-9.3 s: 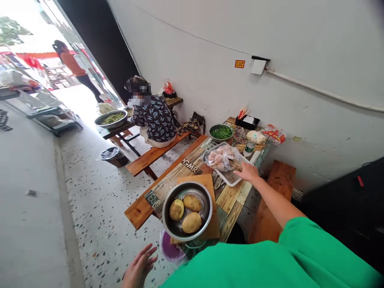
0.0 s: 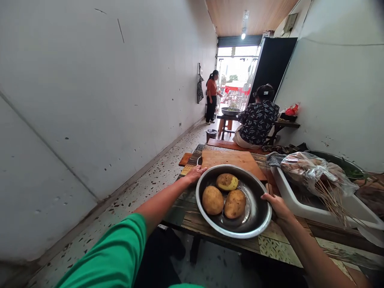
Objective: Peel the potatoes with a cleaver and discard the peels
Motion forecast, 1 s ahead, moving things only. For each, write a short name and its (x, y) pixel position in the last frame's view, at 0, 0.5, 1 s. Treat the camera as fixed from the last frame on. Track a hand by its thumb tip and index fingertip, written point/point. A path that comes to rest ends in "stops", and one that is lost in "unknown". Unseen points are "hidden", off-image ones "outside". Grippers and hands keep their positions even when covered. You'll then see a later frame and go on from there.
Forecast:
steel bowl of potatoes: hidden (231, 190) (218, 197)
left hand: (205, 175)/(206, 168) (200, 165)/(203, 169) (191, 176)/(189, 166)

